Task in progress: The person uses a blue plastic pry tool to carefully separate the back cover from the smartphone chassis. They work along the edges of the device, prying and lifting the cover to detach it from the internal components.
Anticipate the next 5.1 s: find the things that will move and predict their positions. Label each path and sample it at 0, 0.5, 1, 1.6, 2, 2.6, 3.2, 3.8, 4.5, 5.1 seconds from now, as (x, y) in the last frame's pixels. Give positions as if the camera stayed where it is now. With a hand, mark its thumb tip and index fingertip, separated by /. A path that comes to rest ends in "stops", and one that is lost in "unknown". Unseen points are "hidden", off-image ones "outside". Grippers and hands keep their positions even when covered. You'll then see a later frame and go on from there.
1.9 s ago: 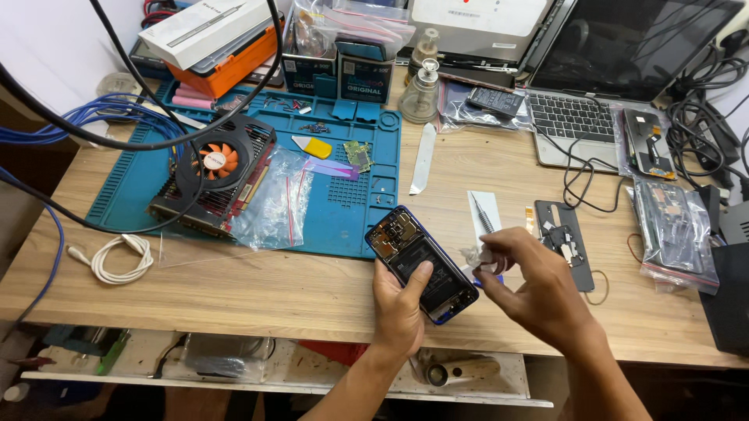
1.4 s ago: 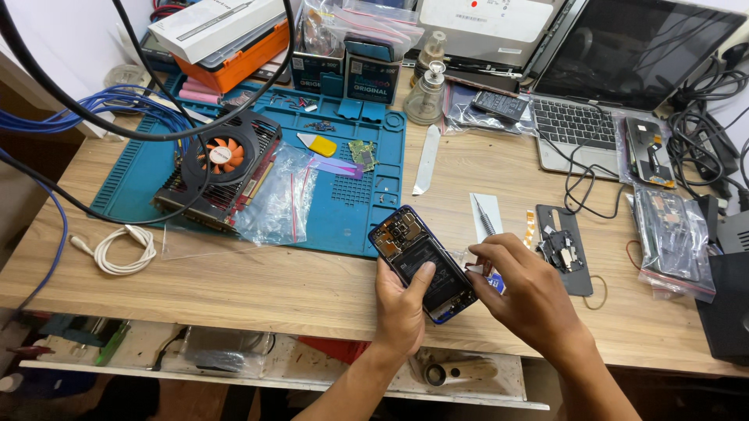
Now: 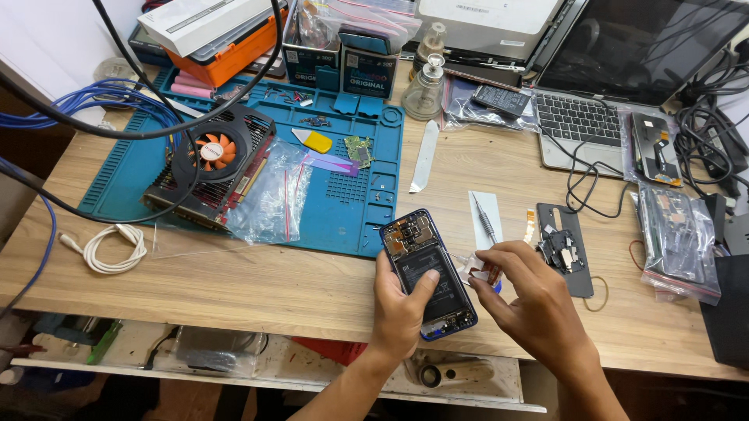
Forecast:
small needle-tip dropper bottle: (483, 271) (484, 271) (478, 278) (489, 306) (495, 315) (481, 281) (477, 276) (583, 244) (514, 195) (514, 195)
right hand: (473, 280)/(479, 254) (473, 276)/(478, 253) (480, 287)/(477, 265) (490, 315)/(481, 289) (494, 324)/(487, 299) (478, 288)/(474, 264) (472, 283)/(469, 259) (592, 259)/(601, 219) (516, 198)/(554, 170) (490, 295)/(489, 287)

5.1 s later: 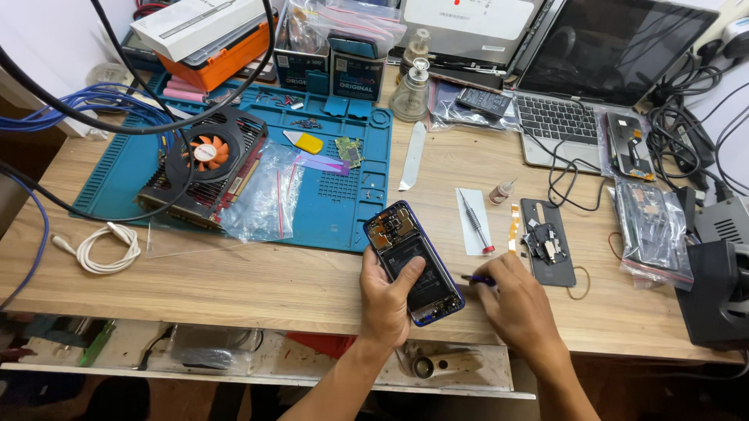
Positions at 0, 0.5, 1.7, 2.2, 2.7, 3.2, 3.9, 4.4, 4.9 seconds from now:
blue smartphone with exposed internals: (413, 263) (408, 262) (414, 262) (425, 266) (428, 267) (428, 266) (426, 260) stops
blue-handled pry tool: (481, 280) (465, 282) (461, 281) (477, 232) (478, 229) (483, 237) (492, 276) (491, 277) (486, 280)
left hand: (420, 259)/(397, 233) (422, 259)/(394, 234) (425, 260)/(403, 231) (436, 263)/(417, 231) (439, 267)/(418, 235) (438, 264)/(419, 234) stops
right hand: (478, 286)/(477, 279) (463, 278)/(464, 278) (455, 283)/(456, 282) (465, 253)/(461, 246) (467, 253)/(463, 247) (470, 258)/(465, 255) (479, 294)/(480, 287) (478, 293)/(480, 288) (471, 295)/(474, 289)

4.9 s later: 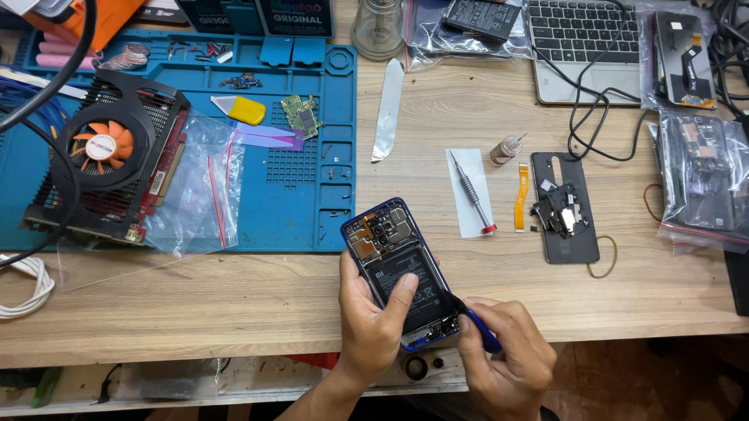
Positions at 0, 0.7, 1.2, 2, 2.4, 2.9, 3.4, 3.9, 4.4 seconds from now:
blue smartphone with exposed internals: (403, 274) (400, 274) (399, 275) (419, 197) (417, 203) (424, 205) (422, 209) (425, 216) (421, 204)
blue-handled pry tool: (479, 325) (479, 321) (483, 313) (483, 235) (484, 235) (491, 233) (487, 234) stops
left hand: (414, 274)/(391, 234) (415, 278)/(385, 240) (416, 278)/(384, 235) (429, 192)/(432, 187) (428, 192)/(435, 188) (431, 192)/(442, 188) (435, 200)/(444, 196) (442, 205)/(450, 196) (440, 193)/(442, 187)
right hand: (463, 313)/(467, 305) (464, 309)/(458, 309) (466, 305)/(458, 307) (466, 226)/(465, 223) (463, 229)/(462, 230) (468, 232)/(466, 233) (469, 221)/(471, 221) (467, 231)/(464, 234) (466, 225)/(469, 223)

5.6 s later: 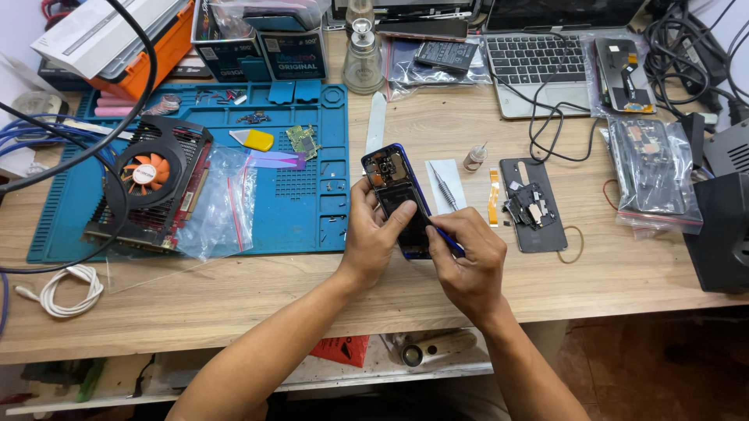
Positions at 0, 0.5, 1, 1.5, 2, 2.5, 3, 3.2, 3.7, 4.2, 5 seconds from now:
blue smartphone with exposed internals: (399, 202) (397, 206) (398, 208) (398, 207) (409, 214) (410, 218) (409, 217) (404, 215) (367, 194) (382, 199) (381, 203)
small needle-tip dropper bottle: (474, 158) (474, 158) (474, 158) (474, 158) (474, 158) (474, 158) (474, 158) (474, 158) (474, 158) (474, 158) (445, 221)
blue-handled pry tool: (447, 239) (457, 230) (458, 225) (455, 231) (456, 226) (466, 215) (461, 221) (455, 231) (438, 240) (433, 246) (433, 246)
left hand: (412, 202)/(383, 175) (409, 201)/(380, 178) (411, 202)/(382, 179) (421, 208)/(380, 180) (431, 217)/(395, 185) (433, 224)/(399, 188) (441, 230)/(392, 184) (443, 232)/(392, 187) (402, 201)/(351, 169) (415, 209)/(365, 170) (397, 205)/(365, 186)
right hand: (430, 224)/(428, 221) (435, 219)/(433, 218) (438, 221)/(437, 221) (438, 222)/(438, 222) (444, 207)/(444, 207) (447, 211)/(450, 215) (442, 210)/(444, 213) (443, 213)/(443, 213) (428, 238)/(436, 228) (458, 171)/(486, 150) (429, 223)/(431, 200)

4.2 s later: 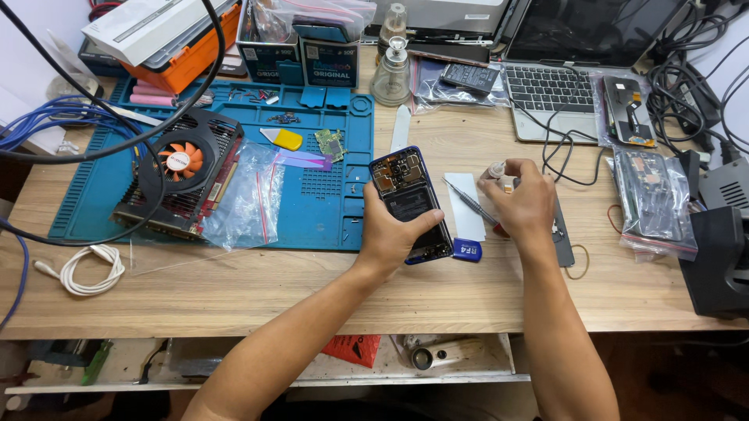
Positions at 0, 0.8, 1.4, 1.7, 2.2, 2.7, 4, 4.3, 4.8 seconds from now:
small needle-tip dropper bottle: (495, 174) (472, 228) (464, 222) (457, 204) (455, 190) (460, 211) (516, 186) (504, 157) (485, 163)
left hand: (444, 216)/(396, 176) (427, 210)/(396, 191) (432, 210)/(398, 188) (433, 211)/(399, 189) (432, 214)/(400, 191) (432, 210)/(399, 191) (425, 204)/(393, 188) stops
right hand: (480, 185)/(507, 168) (457, 229)/(462, 207) (456, 221)/(455, 205) (456, 210)/(445, 192) (448, 197)/(444, 182) (454, 220)/(448, 202) (519, 194)/(525, 177) (492, 168)/(502, 143) (492, 167)/(506, 150)

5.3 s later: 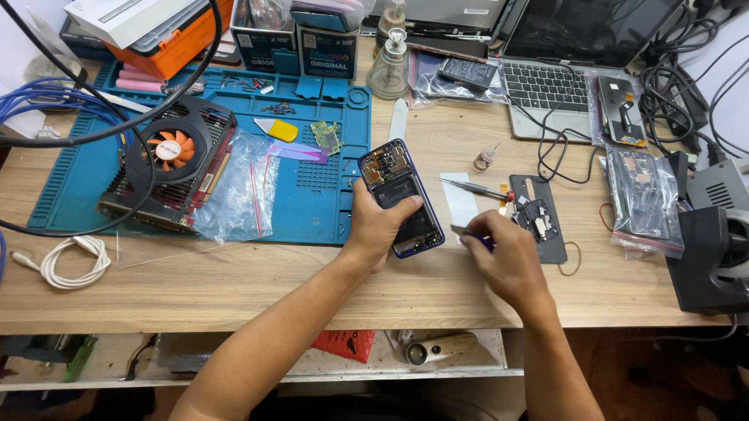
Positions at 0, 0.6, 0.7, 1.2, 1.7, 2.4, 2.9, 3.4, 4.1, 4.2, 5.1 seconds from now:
blue smartphone with exposed internals: (401, 199) (409, 202) (408, 201) (407, 202) (405, 202) (405, 204) (411, 207) (406, 201) (411, 204) (410, 205) (415, 211)
blue-handled pry tool: (475, 237) (467, 216) (466, 217) (461, 221) (457, 223) (461, 218) (465, 218) stops
left hand: (423, 196)/(388, 181) (427, 205)/(394, 181) (425, 205)/(394, 182) (422, 206)/(391, 179) (424, 207)/(392, 177) (430, 211)/(390, 176) (441, 219)/(403, 180) (442, 219)/(398, 180) (444, 221)/(399, 184) (443, 223)/(398, 184) (447, 232)/(406, 181)
right hand: (461, 239)/(467, 231) (454, 208)/(465, 202) (451, 208)/(463, 203) (450, 212)/(459, 208) (447, 213)/(456, 211) (445, 211)/(447, 213) (449, 212)/(450, 215) (451, 208)/(455, 214) (451, 207)/(454, 211) (451, 207)/(452, 211) (454, 214)/(455, 218)

